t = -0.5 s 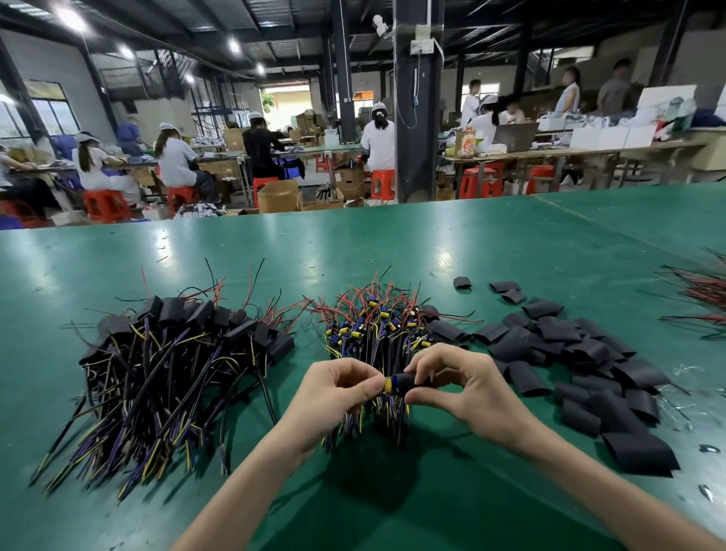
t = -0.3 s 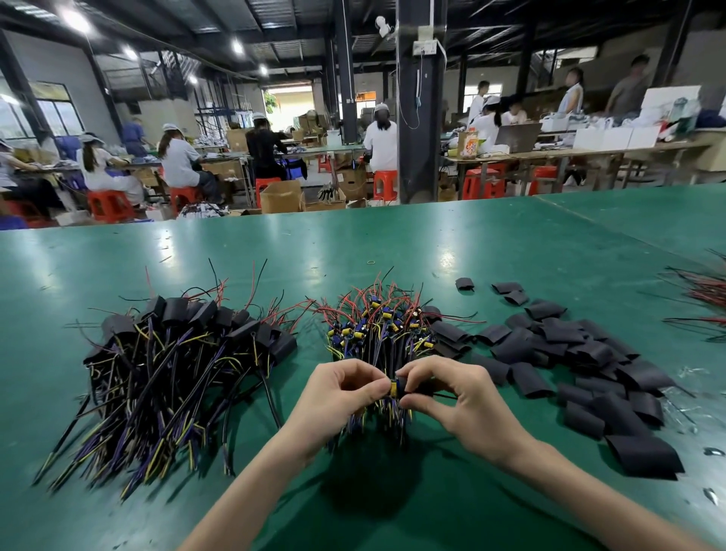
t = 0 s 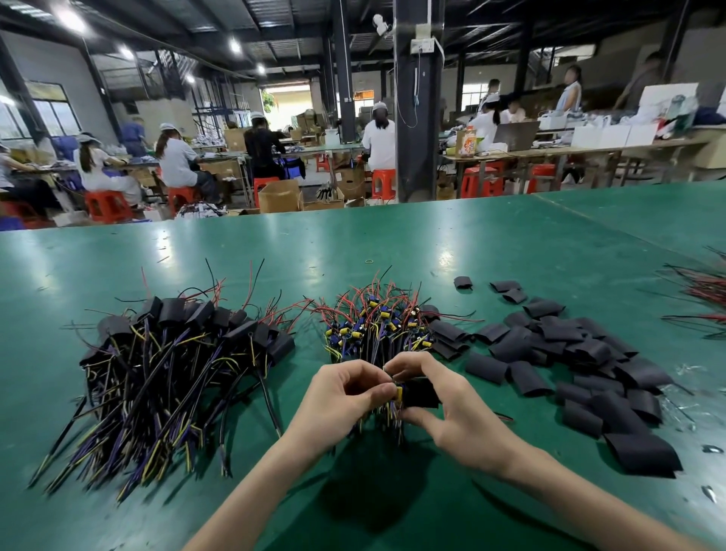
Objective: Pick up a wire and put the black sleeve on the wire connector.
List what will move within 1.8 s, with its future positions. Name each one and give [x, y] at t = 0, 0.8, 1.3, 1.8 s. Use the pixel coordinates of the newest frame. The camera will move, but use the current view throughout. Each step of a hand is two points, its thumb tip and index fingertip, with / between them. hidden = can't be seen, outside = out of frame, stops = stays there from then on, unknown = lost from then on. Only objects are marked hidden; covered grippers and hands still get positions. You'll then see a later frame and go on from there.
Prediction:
wire with blue and yellow connector: [399, 396] [399, 397] [401, 401] [344, 337]
black sleeve: [420, 393] [415, 398] [413, 405] [355, 335]
left hand: [396, 387]/[392, 388] [401, 393]/[396, 397] [403, 400]/[401, 405] [341, 342]/[335, 341]
right hand: [397, 410]/[388, 367] [405, 412]/[380, 363] [411, 419]/[375, 365] [394, 396]/[381, 332]

